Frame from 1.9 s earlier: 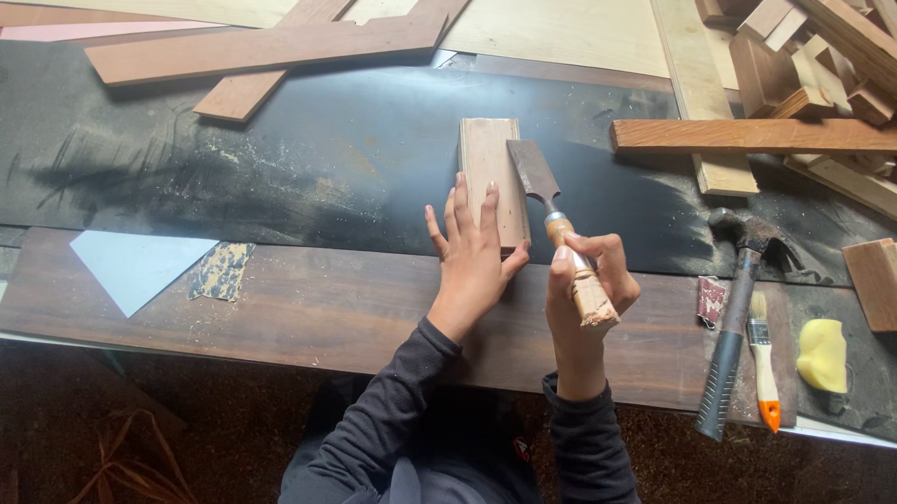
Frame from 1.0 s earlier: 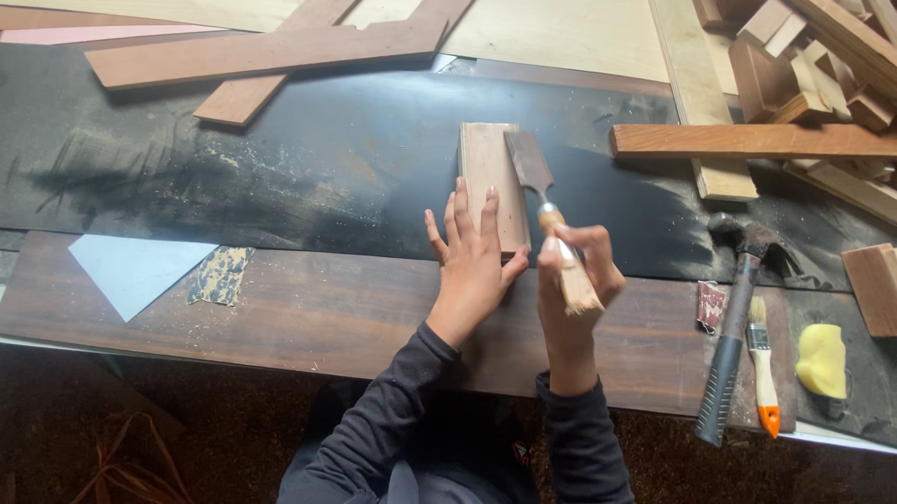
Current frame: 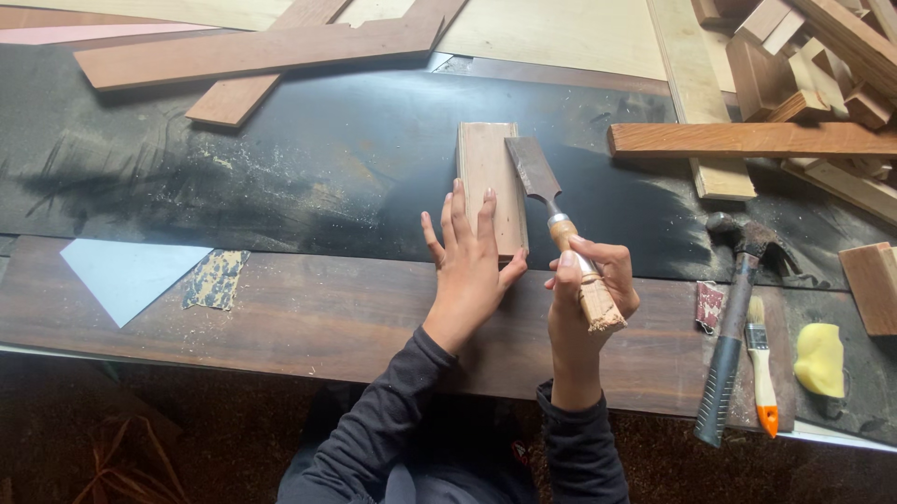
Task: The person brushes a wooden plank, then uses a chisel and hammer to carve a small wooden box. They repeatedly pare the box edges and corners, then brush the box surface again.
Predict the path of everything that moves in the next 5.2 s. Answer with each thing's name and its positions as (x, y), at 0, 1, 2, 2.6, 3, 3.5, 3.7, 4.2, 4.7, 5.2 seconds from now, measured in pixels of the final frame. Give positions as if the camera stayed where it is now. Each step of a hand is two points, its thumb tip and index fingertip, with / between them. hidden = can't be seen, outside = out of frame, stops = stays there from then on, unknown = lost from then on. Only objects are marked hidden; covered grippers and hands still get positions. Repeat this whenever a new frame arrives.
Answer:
wood-handled chisel: (558, 221) (586, 252) (575, 273) (585, 328) (555, 308) (569, 319) (571, 323) (563, 311) (567, 314) (560, 305)
small wooden box: (491, 188) (512, 194) (482, 187) (488, 169) stops
left hand: (525, 254)/(488, 194) (485, 226)/(480, 199) (511, 247)/(486, 195) (511, 234)/(495, 181) (506, 233)/(476, 173) stops
right hand: (569, 251)/(571, 244) (612, 294)/(611, 284) (604, 318)/(603, 305) (607, 376)/(610, 362) (568, 348)/(574, 338) (582, 362)/(588, 349) (583, 370)/(591, 356) (573, 360)/(583, 346) (573, 349)/(584, 340) (572, 352)/(581, 343)

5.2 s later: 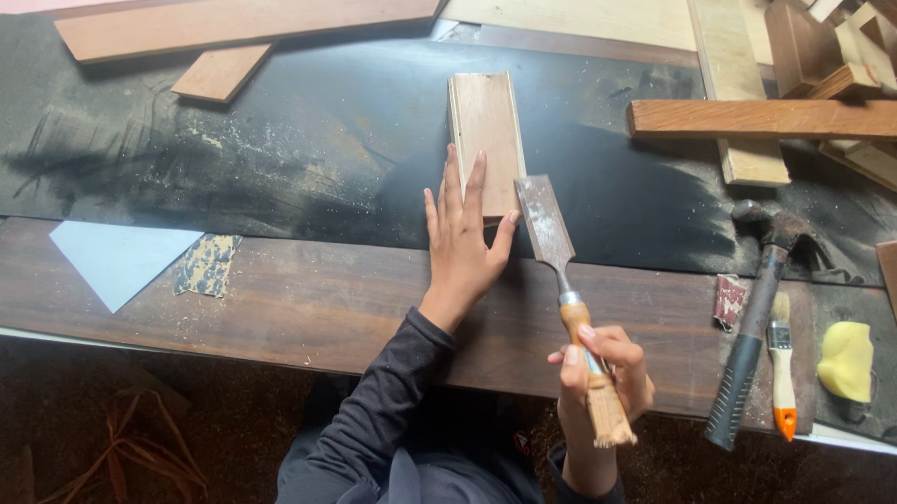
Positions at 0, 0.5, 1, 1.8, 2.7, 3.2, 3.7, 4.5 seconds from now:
wood-handled chisel: (569, 298) (575, 297) (576, 294) (569, 285) (558, 253) (566, 254) (562, 239) (562, 224)
right hand: (581, 349)/(591, 339) (586, 347)/(599, 338) (590, 338)/(599, 330) (575, 328)/(587, 320) (563, 301)/(577, 293) (572, 296)/(582, 290) (565, 290)/(579, 281) (566, 258)/(578, 251)

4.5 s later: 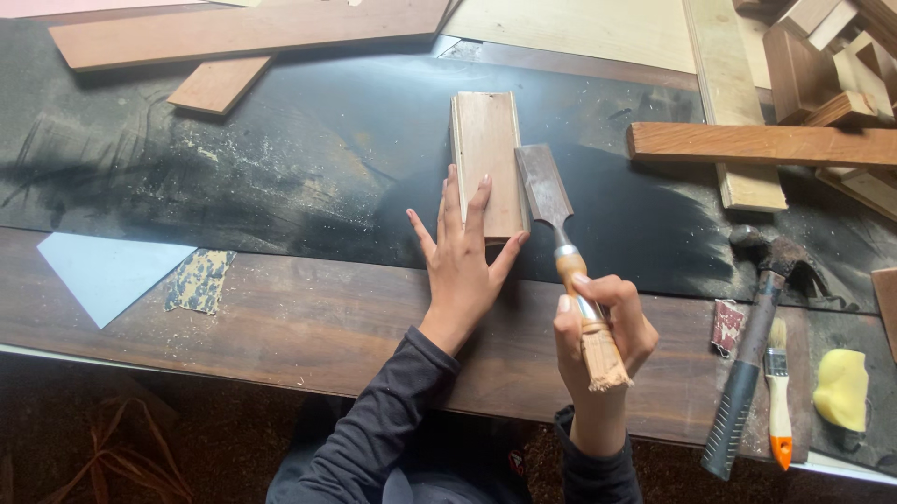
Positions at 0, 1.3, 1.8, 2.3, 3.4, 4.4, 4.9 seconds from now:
wood-handled chisel: (566, 252) (570, 222) (569, 229) (563, 216) (559, 172) (557, 333) (517, 291)
left hand: (524, 235)/(484, 175) (524, 234)/(485, 176) (525, 235)/(484, 177) (523, 233)/(483, 176) (524, 232)/(483, 175) (500, 258)/(445, 182) (481, 245)/(445, 185)
right hand: (570, 288)/(582, 281) (577, 260)/(586, 254) (580, 263)/(590, 257) (574, 246)/(581, 240) (566, 211)/(576, 204) (586, 384)/(591, 370) (531, 342)/(541, 335)

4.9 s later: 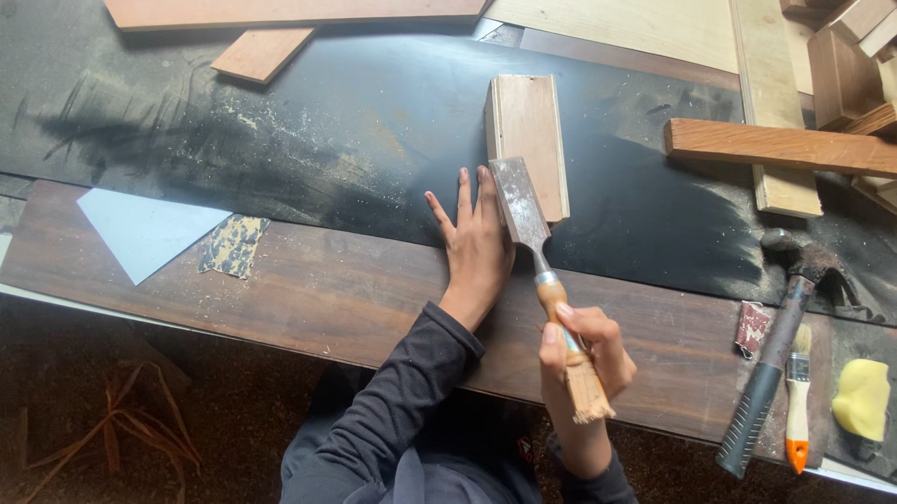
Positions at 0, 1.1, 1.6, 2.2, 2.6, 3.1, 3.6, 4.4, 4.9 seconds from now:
wood-handled chisel: (547, 279) (563, 301) (567, 352) (545, 328) (556, 329) (546, 325) (536, 303) (521, 281) (516, 248)
left hand: (509, 234)/(481, 170) (507, 237)/(484, 174) (511, 226)/(480, 175) (511, 227)/(481, 175) (512, 232)/(480, 177) (506, 233)/(481, 174) (514, 237)/(485, 177) (512, 231)/(492, 181) (508, 230)/(499, 182)
right hand: (556, 330)/(567, 324) (574, 354)/(587, 346) (588, 403)/(596, 390) (552, 394)/(554, 387) (570, 378)/(579, 372) (547, 368)/(564, 356) (542, 354)/(557, 350) (524, 327)/(540, 317) (518, 294)/(531, 286)

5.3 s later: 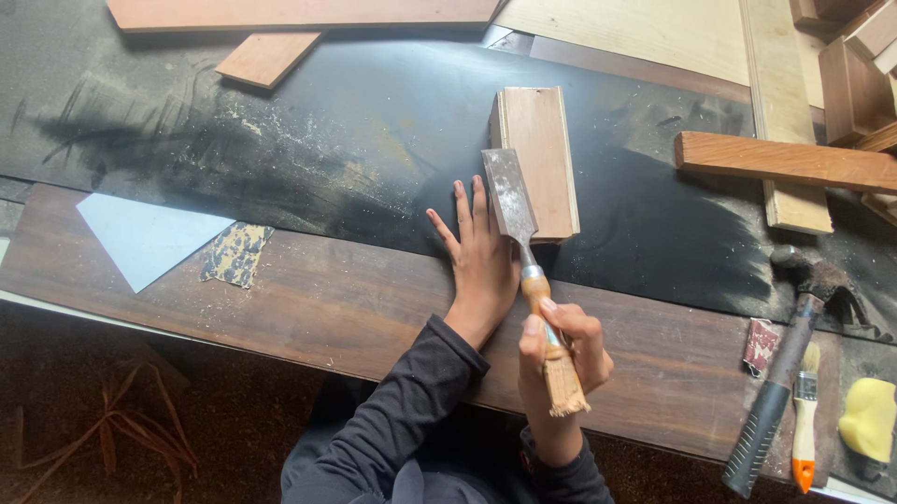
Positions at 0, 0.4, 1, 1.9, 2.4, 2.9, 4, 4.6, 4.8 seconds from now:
wood-handled chisel: (531, 273) (530, 290) (523, 266) (522, 251) (522, 235) (513, 220) (514, 227) (518, 201) (535, 222)
right hand: (534, 317)/(548, 311) (534, 333)/(550, 328) (529, 312)/(541, 307) (529, 285)/(538, 280) (527, 266)/(536, 266) (522, 256)/(532, 253) (513, 263)/(527, 256) (519, 240)/(531, 229) (543, 267)/(553, 258)

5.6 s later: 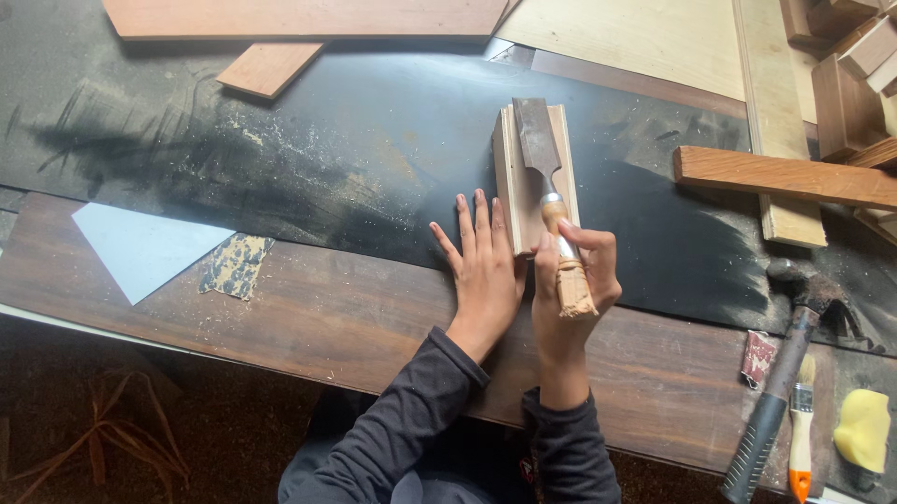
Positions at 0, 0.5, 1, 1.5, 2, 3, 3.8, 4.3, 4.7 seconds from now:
wood-handled chisel: (551, 200) (566, 217) (584, 232) (582, 207) (581, 200) (639, 219) (686, 375) (683, 375) (664, 389)
small wooden box: (535, 178) (537, 180) (538, 179) (538, 181) (538, 180) (541, 185) (515, 257) (502, 255) (503, 255)
left hand: (517, 259)/(492, 200) (524, 257)/(493, 201) (524, 256)/(494, 201) (523, 256)/(494, 201) (523, 258)/(496, 201) (520, 266)/(496, 201) (439, 263)/(460, 207) (550, 278)/(542, 199) (546, 284)/(544, 203)
right hand: (552, 241)/(563, 237) (569, 256)/(580, 252) (585, 263)/(599, 258) (579, 251)/(594, 243) (587, 249)/(597, 247) (676, 252)/(679, 250) (738, 431)/(731, 420) (726, 428)/(719, 417) (700, 438)/(699, 428)

